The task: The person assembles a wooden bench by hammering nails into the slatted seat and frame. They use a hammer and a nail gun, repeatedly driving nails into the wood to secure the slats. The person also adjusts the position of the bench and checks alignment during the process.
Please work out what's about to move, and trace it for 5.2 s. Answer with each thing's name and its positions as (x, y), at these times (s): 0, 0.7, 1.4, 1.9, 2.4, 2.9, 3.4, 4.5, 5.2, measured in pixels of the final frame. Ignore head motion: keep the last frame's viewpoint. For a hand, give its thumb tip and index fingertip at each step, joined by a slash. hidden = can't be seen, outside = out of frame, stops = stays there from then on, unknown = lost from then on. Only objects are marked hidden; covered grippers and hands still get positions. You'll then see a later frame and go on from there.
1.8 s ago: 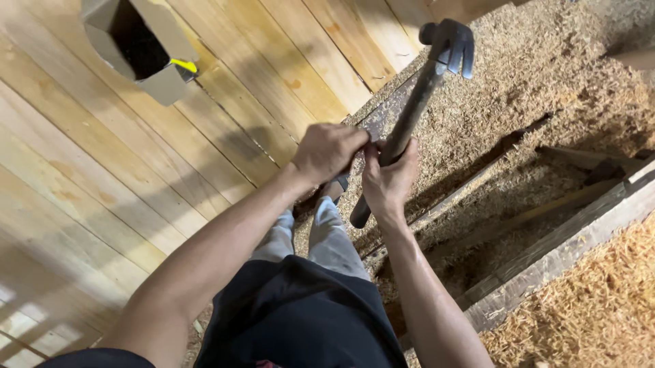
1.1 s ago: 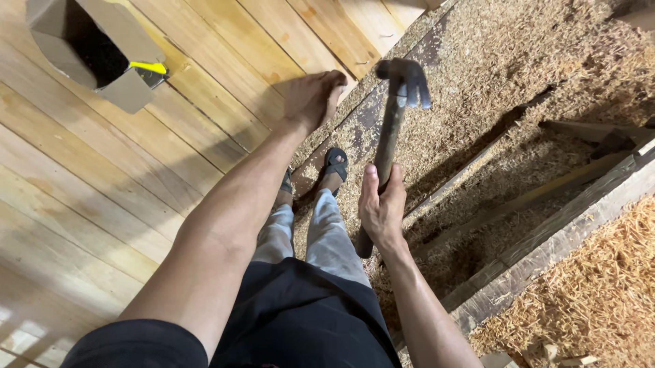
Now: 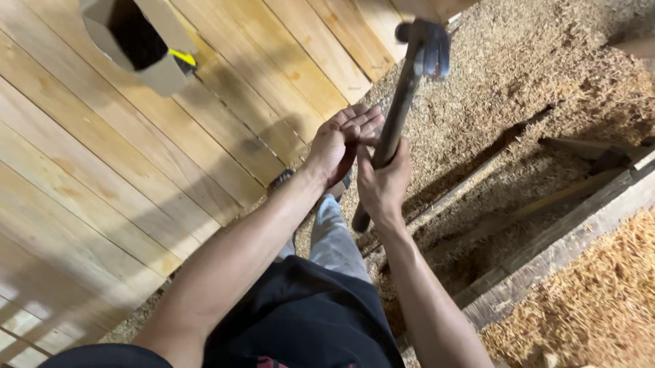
claw hammer: (403, 102) (399, 105) (383, 142) (360, 166) (372, 154) (381, 121) (379, 129) (341, 181) (352, 137)
left hand: (354, 120)/(366, 106) (342, 158)/(345, 147) (339, 100)/(340, 107) (339, 107)/(334, 113) (318, 89)/(324, 75) (335, 144)/(339, 127) (329, 172)/(327, 164) (318, 120)/(318, 128) (309, 166)/(313, 151)
right hand: (362, 147)/(379, 144) (360, 148)/(375, 143) (364, 169)/(364, 176) (360, 190)/(360, 195) (356, 185)/(360, 191) (341, 162)/(361, 155) (340, 171)/(358, 165) (332, 204)/(336, 209) (318, 182)/(336, 177)

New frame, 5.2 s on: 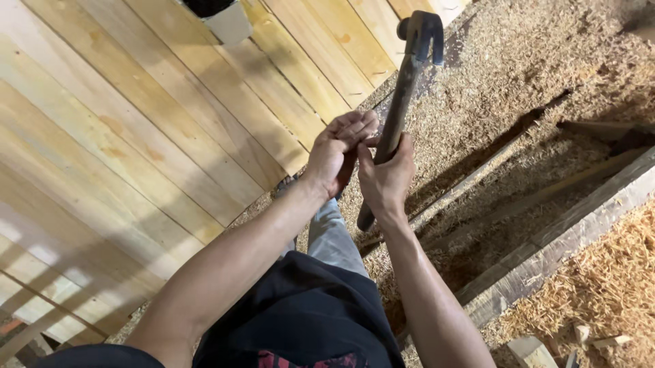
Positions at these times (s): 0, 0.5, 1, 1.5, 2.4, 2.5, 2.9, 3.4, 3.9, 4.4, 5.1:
claw hammer: (400, 100) (393, 112) (387, 146) (363, 171) (382, 124) (384, 126) (385, 142) (363, 174) (342, 193) (348, 164) (355, 163)
left hand: (353, 131)/(358, 115) (337, 159)/(341, 153) (340, 113)/(338, 119) (339, 113)/(338, 119) (337, 146)/(343, 131) (338, 154)/(340, 136) (326, 181)/(340, 167) (321, 133)/(320, 138) (317, 131)/(320, 140) (298, 145)/(306, 137) (298, 203)/(303, 192)
right hand: (363, 147)/(381, 141) (356, 156)/(374, 150) (370, 171)/(370, 178) (359, 193)/(360, 202) (347, 164)/(365, 159) (345, 165)/(366, 160) (346, 181)/(365, 172) (345, 201)/(347, 206) (335, 218)/(337, 222) (316, 203)/(331, 201) (311, 198)/(330, 190)

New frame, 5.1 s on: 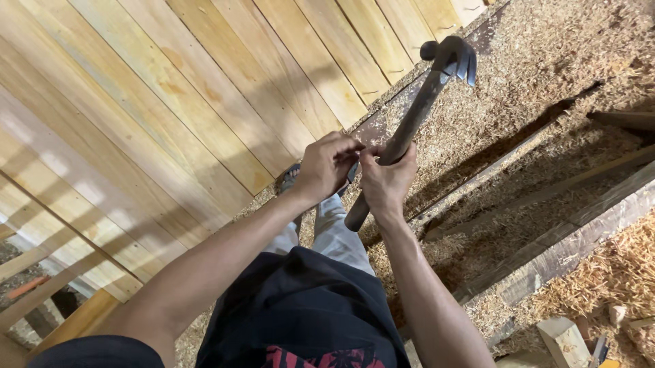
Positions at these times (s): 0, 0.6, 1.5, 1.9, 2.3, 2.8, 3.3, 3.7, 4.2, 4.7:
claw hammer: (416, 117) (396, 155) (370, 184) (374, 183) (385, 164) (384, 165) (392, 171) (400, 159) stops
left hand: (351, 158)/(358, 145) (349, 113)/(350, 114) (349, 110)/(347, 109) (351, 110)/(349, 107) (350, 110)/(348, 112) (343, 117)/(352, 104) (342, 104)/(350, 101) (345, 110)/(350, 102) (343, 103)/(348, 101) (326, 73)/(326, 63)
right hand: (365, 152)/(385, 145) (391, 169)/(375, 181) (384, 180)/(363, 189) (388, 175)/(364, 185) (377, 186)/(366, 195) (373, 194)/(374, 196) (383, 195)/(379, 204) (393, 179)/(383, 187) stops

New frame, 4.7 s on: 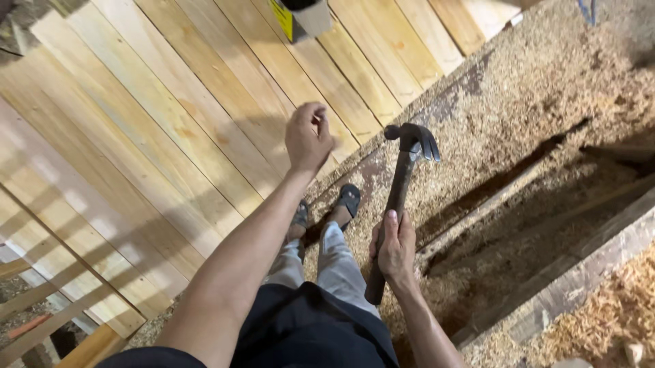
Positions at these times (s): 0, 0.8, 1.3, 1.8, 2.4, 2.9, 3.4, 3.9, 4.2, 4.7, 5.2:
claw hammer: (397, 194) (372, 40) (355, 47) (360, 51) stops
handful of small nails: hidden hidden hidden hidden hidden outside (287, 32) (299, 52) (301, 56) (309, 60) (314, 48)
left hand: (324, 118)/(324, 109) (303, 31)/(306, 25) (300, 30)/outside (297, 35)/(265, 2) (299, 38)/(280, 30) outside (251, 8)/outside (260, 26)/(277, 5) (255, 40)/(284, 16) (286, 33)/(299, 38) (320, 37)/(313, 21)
right hand: (392, 211)/(384, 222) (361, 71)/(376, 59) (335, 37)/(352, 23) (283, 36)/(274, 24) (275, 37)/(276, 33) outside (280, 18)/(273, 8) (289, 31)/(285, 21) (293, 37)/(293, 29) (307, 6)/(323, 20) (309, 22)/(318, 29)

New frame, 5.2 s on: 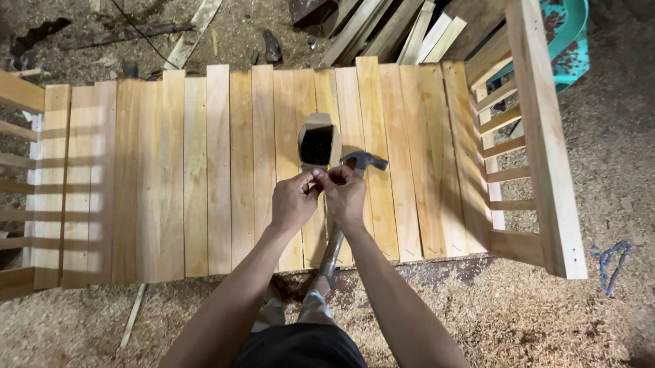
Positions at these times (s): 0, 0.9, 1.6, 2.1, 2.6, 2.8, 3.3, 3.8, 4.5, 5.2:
claw hammer: (341, 215) (364, 221) (308, 334) (289, 321) (292, 317) (306, 308) (303, 299) (297, 289) (284, 310) (266, 334)
left hand: (319, 185)/(321, 173) (300, 225)/(301, 223) (302, 265)/(307, 263) (302, 264)/(305, 266) (297, 251)/(310, 247) (289, 262)/(305, 271) (287, 283)/(307, 281) (279, 282)/(278, 294) (265, 293)/(270, 292) (282, 268)/(282, 270)
right hand: (318, 172)/(323, 179) (352, 221)/(361, 218) (295, 338)/(298, 338) (284, 325)/(284, 330) (288, 320)/(286, 321) (281, 310)/(293, 314) (285, 303)/(297, 305) (271, 299)/(282, 298) (260, 303)/(271, 306) (260, 335)/(256, 338)

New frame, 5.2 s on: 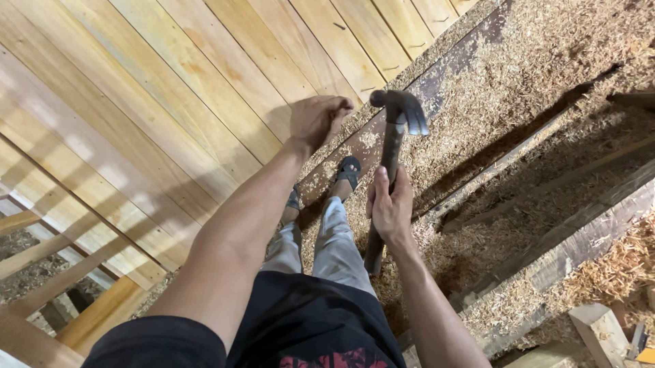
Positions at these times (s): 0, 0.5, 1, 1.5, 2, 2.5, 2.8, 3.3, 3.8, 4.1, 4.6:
claw hammer: (389, 164) (375, 164) (389, 143) (359, 136) (363, 135) (376, 147) (371, 160) (358, 172) (363, 147) (338, 143) (345, 138)
left hand: (348, 107)/(347, 113) (345, 103)/(349, 116) (354, 136)/(368, 130) (345, 137)/(360, 161) (332, 169)/(332, 156) (324, 118)/(328, 118) (327, 121)/(331, 121) (327, 121)/(330, 124) (328, 131)/(344, 122) (311, 146)/(336, 144) (317, 180)/(313, 176)
right hand: (382, 170)/(377, 179) (368, 169)/(366, 173) (360, 165)/(375, 158) (342, 160)/(354, 150) (336, 160)/(351, 152) (352, 160)/(362, 167) (361, 169)/(359, 174) (351, 184)/(352, 187) (342, 172)/(351, 164) (327, 169)/(340, 161) (316, 168)/(338, 160)

